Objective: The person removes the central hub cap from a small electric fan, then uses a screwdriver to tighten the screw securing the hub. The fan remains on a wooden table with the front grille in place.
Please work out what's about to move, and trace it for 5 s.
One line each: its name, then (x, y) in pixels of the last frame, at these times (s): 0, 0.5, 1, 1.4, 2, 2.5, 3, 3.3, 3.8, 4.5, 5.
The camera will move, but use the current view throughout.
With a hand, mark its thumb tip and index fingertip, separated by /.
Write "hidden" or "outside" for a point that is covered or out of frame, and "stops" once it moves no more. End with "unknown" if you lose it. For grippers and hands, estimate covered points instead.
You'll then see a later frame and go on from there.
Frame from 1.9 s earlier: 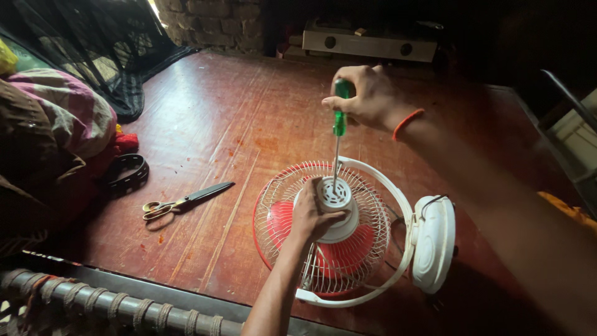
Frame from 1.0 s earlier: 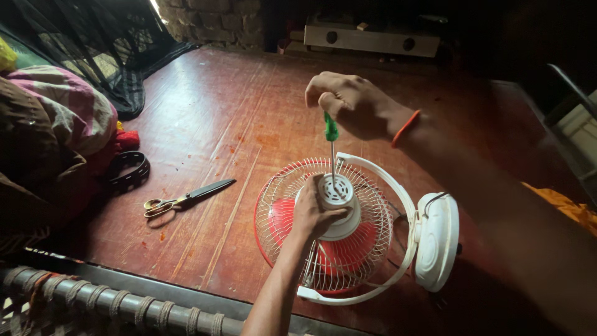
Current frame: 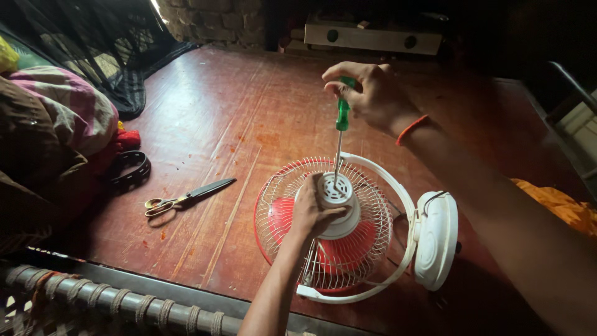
green-handled screwdriver: (341, 129) (339, 127) (330, 133) (318, 137) (326, 130) (341, 134) (326, 146) (358, 142) (432, 235) (451, 256) (389, 263)
red and white electric fan: (345, 231) (345, 230) (344, 230) (343, 228) (344, 228) (344, 230) (344, 231) (345, 231) (344, 231) (341, 231) (327, 211)
left hand: (347, 210)/(321, 175) (347, 209)/(321, 176) (348, 209)/(321, 176) (346, 209)/(320, 174) (346, 208)/(319, 173) (347, 208)/(320, 175) (345, 209)/(319, 176) (344, 209)/(320, 176) (345, 206)/(312, 169) (332, 295)/(350, 251) (275, 241)/(295, 218)
right hand: (328, 86)/(328, 77) (338, 86)/(327, 69) (306, 106)/(328, 87) (306, 115)/(300, 93) (302, 109)/(323, 77) (332, 122)/(344, 86) (311, 136)/(326, 122) (343, 140)/(346, 143) (417, 226)/(408, 232) (423, 234)/(451, 233) (362, 248)/(377, 245)

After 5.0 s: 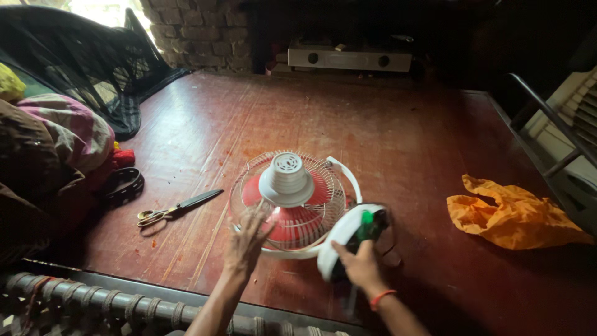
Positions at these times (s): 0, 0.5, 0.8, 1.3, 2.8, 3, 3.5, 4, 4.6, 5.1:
green-handled screwdriver: (359, 257) (324, 224) (332, 238) (349, 253) (334, 281) stops
red and white electric fan: (303, 213) (290, 197) (286, 195) (286, 190) (289, 196) stops
left hand: (257, 242)/(275, 220) (303, 240)/(301, 210) (294, 238)/(291, 209) (295, 229)/(286, 205) (295, 219)/(292, 206) stops
right hand: (334, 243)/(350, 242) (310, 221)/(312, 229) (329, 224)/(328, 230) (367, 260)/(363, 252) (340, 300)/(350, 303) (338, 301)/(349, 301) (341, 304)/(348, 303) (342, 304)/(352, 303) (347, 298)/(354, 305) (345, 297)/(353, 304)

